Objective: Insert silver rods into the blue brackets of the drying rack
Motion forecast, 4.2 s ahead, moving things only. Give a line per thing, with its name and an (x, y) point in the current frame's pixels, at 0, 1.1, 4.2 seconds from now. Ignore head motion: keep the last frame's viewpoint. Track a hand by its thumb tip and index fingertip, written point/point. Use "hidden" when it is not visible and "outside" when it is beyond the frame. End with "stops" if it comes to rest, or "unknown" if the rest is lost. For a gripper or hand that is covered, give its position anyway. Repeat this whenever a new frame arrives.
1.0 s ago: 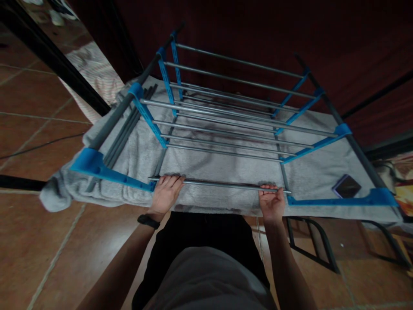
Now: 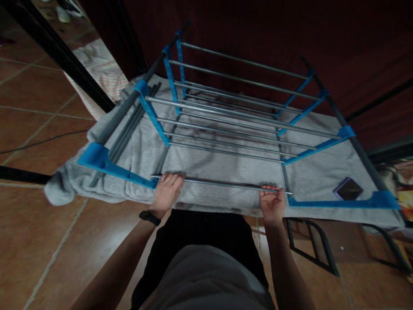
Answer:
silver metal rod: (223, 183) (230, 181) (195, 179)
left hand: (183, 184)/(186, 180) (178, 180)/(181, 172) unknown
right hand: (284, 188)/(279, 192) (291, 187)/(287, 187) (275, 183)/(278, 182)

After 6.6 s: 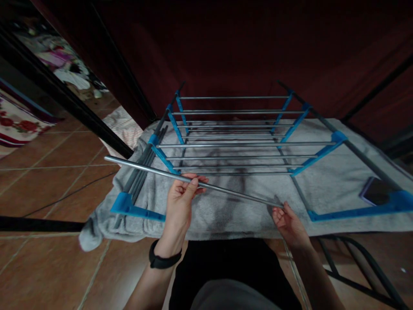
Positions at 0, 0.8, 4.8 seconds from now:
silver metal rod: (208, 185) (212, 186) (221, 231)
left hand: (199, 180)/(195, 177) (195, 178)/(195, 178) (160, 236)/(156, 232)
right hand: (282, 203)/(283, 205) (280, 201)/(283, 199) (277, 226)/(277, 223)

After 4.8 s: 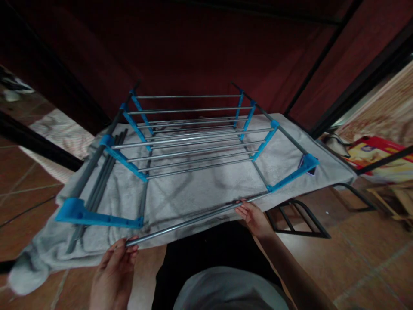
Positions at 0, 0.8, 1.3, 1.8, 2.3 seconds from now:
silver metal rod: (196, 220) (210, 206) (217, 201) (225, 200) (227, 199)
left hand: (129, 243)/(124, 242) (148, 199)/(148, 196) (150, 201)/(154, 195) (168, 206)/(168, 200) (165, 207)/(171, 200)
right hand: (242, 203)/(243, 202) (252, 207)/(254, 204) (253, 201)/(254, 201) (258, 198)/(258, 197) (258, 198)/(258, 199)

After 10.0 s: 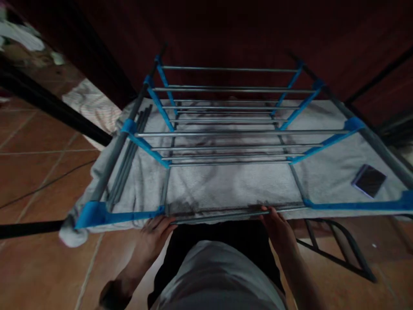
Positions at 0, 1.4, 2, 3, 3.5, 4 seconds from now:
left hand: (173, 227)/(175, 221) (157, 233)/(153, 229) (160, 219)/(162, 214) (151, 222)/(153, 212) (156, 220)/(161, 214) (160, 219)/(163, 213)

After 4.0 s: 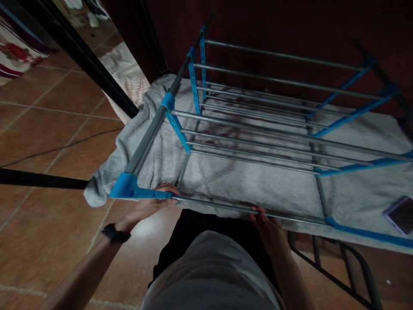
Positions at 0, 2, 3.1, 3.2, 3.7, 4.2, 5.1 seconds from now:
left hand: (176, 200)/(179, 195) (184, 196)/(177, 192) stops

